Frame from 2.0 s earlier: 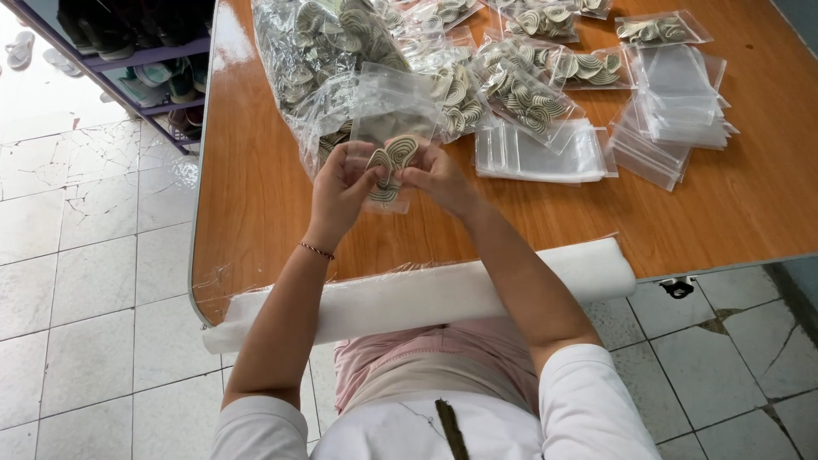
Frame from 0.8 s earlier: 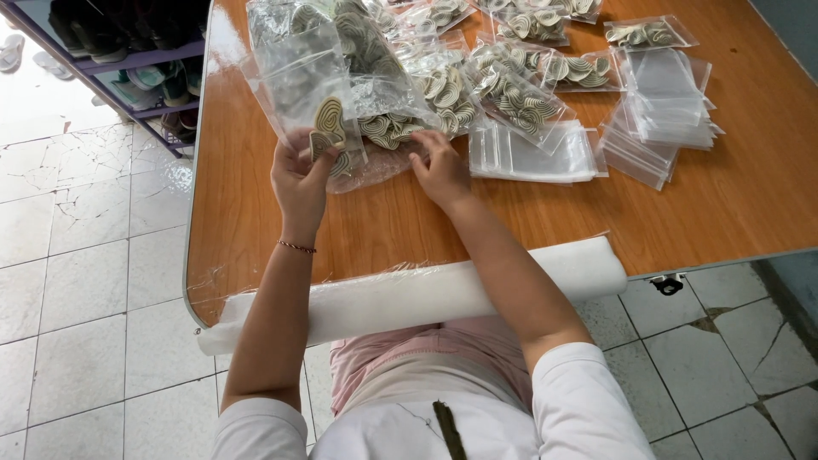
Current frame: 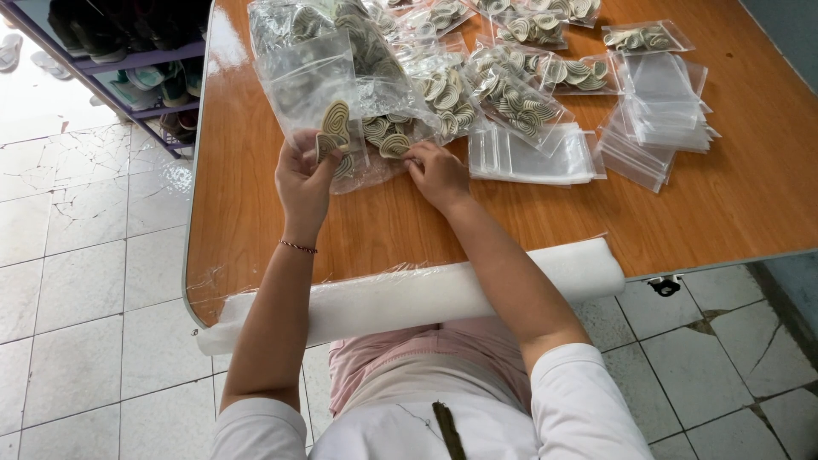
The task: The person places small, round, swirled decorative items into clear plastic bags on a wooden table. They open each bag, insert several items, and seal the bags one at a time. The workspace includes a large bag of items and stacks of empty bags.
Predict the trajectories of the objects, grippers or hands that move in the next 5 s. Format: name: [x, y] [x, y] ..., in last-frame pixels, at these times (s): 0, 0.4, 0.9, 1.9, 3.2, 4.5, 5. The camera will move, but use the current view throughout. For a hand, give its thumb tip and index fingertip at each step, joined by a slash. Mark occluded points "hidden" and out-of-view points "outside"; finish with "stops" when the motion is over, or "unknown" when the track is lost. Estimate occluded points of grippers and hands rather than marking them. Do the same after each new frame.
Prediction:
small clear zip bag of swirled pieces: [323, 120] [334, 122] [374, 145] [388, 154] [389, 157] [390, 168] [393, 173]
round swirled piece: [395, 146] [406, 143] [452, 112] [451, 119] [449, 123] [403, 154] [403, 164]
left hand: [342, 151]/[324, 138] [351, 156]/[333, 139] [365, 173]/[357, 154] [364, 187]/[360, 164] [364, 187]/[362, 166] [368, 190]/[368, 173] [367, 194]/[371, 178]
right hand: [407, 164]/[405, 161] [406, 156]/[412, 140] [450, 115]/[455, 105] [451, 125]/[453, 120] [449, 127]/[447, 121] [421, 149]/[425, 148] [421, 157]/[425, 153]

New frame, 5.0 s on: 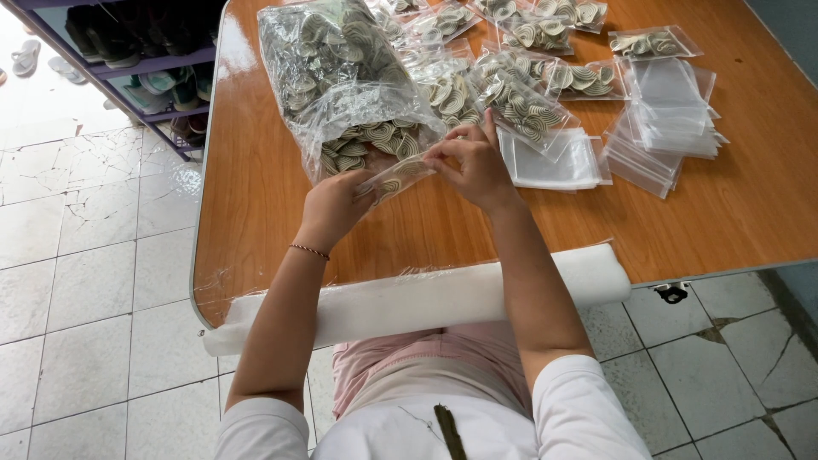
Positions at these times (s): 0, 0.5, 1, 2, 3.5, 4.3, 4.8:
small clear zip bag of swirled pieces: [397, 176] [396, 180] [395, 183] [393, 167] [318, 132] [339, 137] [371, 157]
round swirled piece: hidden hidden hidden hidden hidden [418, 142] [457, 125]
left hand: [372, 196]/[375, 181] [378, 194]/[378, 178] [384, 195]/[380, 179] [383, 182]/[376, 178] [317, 137]/[317, 145] [334, 145]/[330, 153] [363, 168]/[355, 164]
right hand: [425, 160]/[430, 157] [429, 154]/[402, 167] [429, 155]/[403, 165] [453, 134]/[436, 128] [393, 190]/[390, 164] [428, 146]/[416, 131] [462, 123]/[472, 117]

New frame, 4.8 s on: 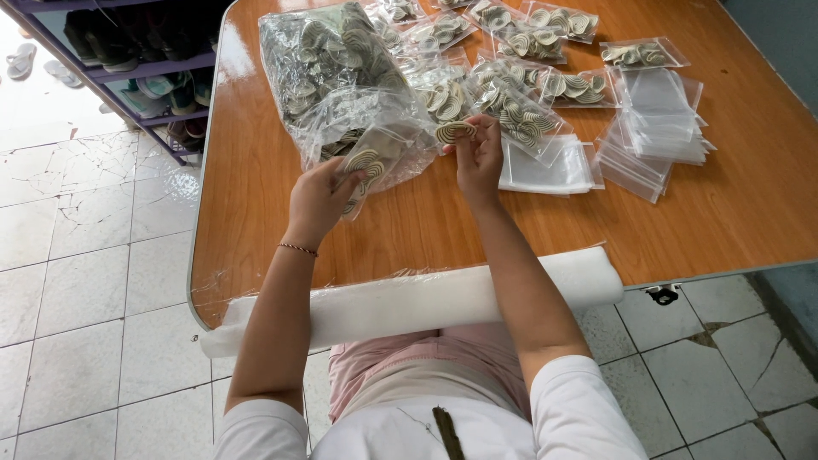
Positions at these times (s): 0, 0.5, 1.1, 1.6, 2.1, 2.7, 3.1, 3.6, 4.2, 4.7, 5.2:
small clear zip bag of swirled pieces: [371, 162] [386, 172] [382, 174] [385, 173] [388, 173] [388, 172] [387, 176] [385, 177] [385, 176] [379, 184] [382, 187]
round swirled piece: [455, 132] [443, 140] [441, 142] [443, 144] [431, 148] [414, 152] [410, 160] [407, 162] [393, 166] [395, 172] [395, 177]
left hand: [363, 173]/[355, 170] [367, 186]/[364, 175] [367, 187]/[363, 174] [368, 186]/[366, 174] [371, 186]/[370, 175] [372, 187]/[370, 175] [372, 188]/[371, 177] [371, 187]/[369, 180] [370, 191]/[368, 180] [375, 193]/[367, 178] [379, 198]/[373, 175]
right hand: [461, 130]/[470, 125] [445, 140]/[448, 130] [442, 142]/[441, 134] [442, 143]/[440, 133] [437, 150]/[444, 143] [433, 148]/[432, 138] [433, 152]/[426, 148] [425, 161]/[419, 150] [407, 171]/[403, 162] [411, 170]/[409, 162] [413, 169]/[416, 167]

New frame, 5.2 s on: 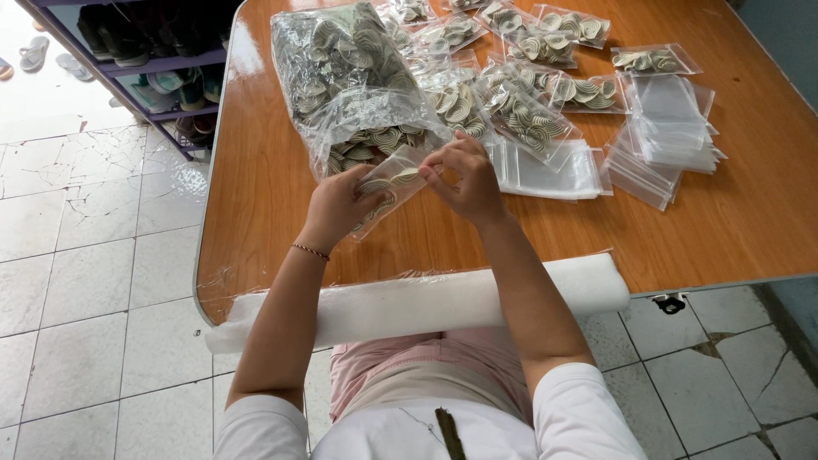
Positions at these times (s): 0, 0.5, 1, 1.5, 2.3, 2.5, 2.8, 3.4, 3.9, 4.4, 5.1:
small clear zip bag of swirled pieces: [390, 187] [391, 189] [393, 188] [391, 175] [291, 127] [294, 126] [296, 127] [308, 135] [370, 158] [378, 166] [381, 168]
round swirled piece: [404, 176] [402, 186] [404, 185] [398, 166] [295, 113] [297, 113] [299, 114] [310, 120] hidden hidden hidden
round swirled piece: hidden hidden hidden hidden hidden hidden hidden [399, 155] [437, 128] [430, 136] [418, 142]
left hand: [387, 197]/[382, 174] [397, 205]/[389, 175] [390, 224]/[390, 180] [395, 202]/[391, 181] [320, 141]/[311, 139] [321, 138]/[312, 139] [323, 140]/[312, 138] [333, 150]/[322, 145] [357, 192]/[357, 177] [361, 197]/[367, 176] [368, 200]/[372, 174]
right hand: [422, 169]/[425, 167] [416, 172]/[421, 178] [418, 170]/[420, 168] [451, 148]/[445, 122] [374, 206]/[373, 187] [367, 211]/[369, 183] [358, 199]/[363, 174] [399, 164]/[402, 153] [442, 126]/[441, 117] [431, 137]/[428, 133] [428, 143]/[415, 131]

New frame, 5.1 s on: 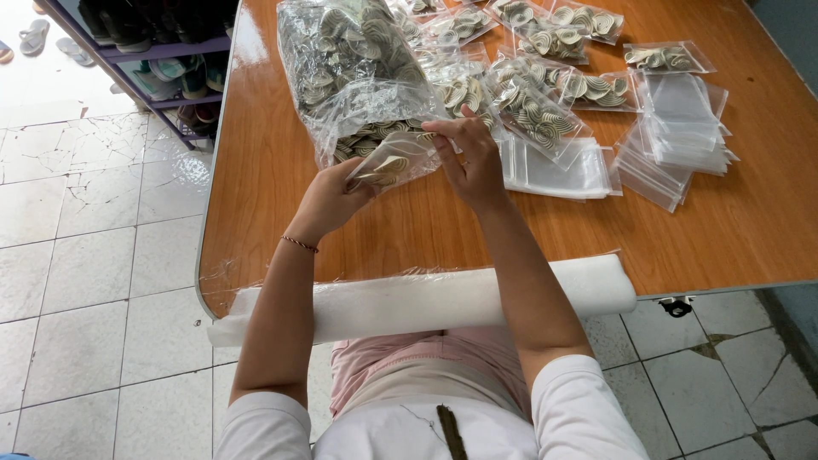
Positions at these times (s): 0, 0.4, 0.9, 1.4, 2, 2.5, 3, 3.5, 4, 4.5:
small clear zip bag of swirled pieces: [389, 161] [388, 162] [387, 165] [387, 172] [389, 175] [387, 176] [329, 133] [316, 128] [340, 135] [360, 147]
round swirled piece: [428, 135] [424, 139] [404, 150] [401, 161] hidden hidden hidden hidden hidden hidden
left hand: [375, 194]/[379, 167] [374, 193]/[378, 169] [374, 195]/[380, 171] [373, 199]/[382, 173] [376, 199]/[384, 176] [375, 201]/[385, 177] [343, 157]/[336, 143] [333, 152]/[325, 148] [348, 162]/[340, 152] [358, 175]/[351, 161]
right hand: [438, 137]/[425, 125] [437, 137]/[427, 131] [433, 143]/[426, 144] [417, 169]/[419, 171] [418, 166]/[407, 175] [414, 169]/[394, 171] [478, 124]/[446, 121] [387, 184]/[384, 177] [369, 191]/[367, 180] [432, 153]/[425, 122]

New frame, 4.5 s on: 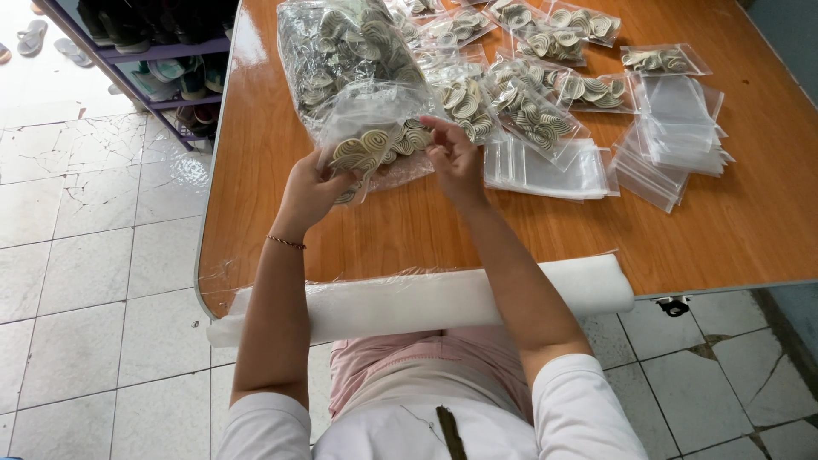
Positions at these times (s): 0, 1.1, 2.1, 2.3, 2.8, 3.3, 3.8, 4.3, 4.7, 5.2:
small clear zip bag of swirled pieces: [360, 147] [383, 168] [383, 175] [383, 175] [384, 177] [385, 179] [385, 182] [381, 206] [381, 198] [380, 196]
round swirled piece: [419, 138] [434, 137] [401, 160] [400, 159] [399, 162] [399, 165] [396, 169] hidden hidden hidden
left hand: [359, 175]/[352, 160] [369, 198]/[369, 182] [372, 201]/[375, 185] [375, 203]/[376, 187] [378, 206]/[377, 189] [381, 210]/[381, 188] [385, 212]/[385, 192] [399, 178]/[397, 175] [391, 184]/[381, 186] [391, 174]/[382, 178]
right hand: [432, 153]/[425, 122] [451, 138]/[437, 123] [420, 153]/[415, 147] [419, 153]/[416, 143] [418, 156]/[418, 149] [417, 156]/[417, 153] [415, 167]/[411, 159] [406, 176]/[402, 136] [401, 177]/[404, 170] [407, 169]/[406, 165]

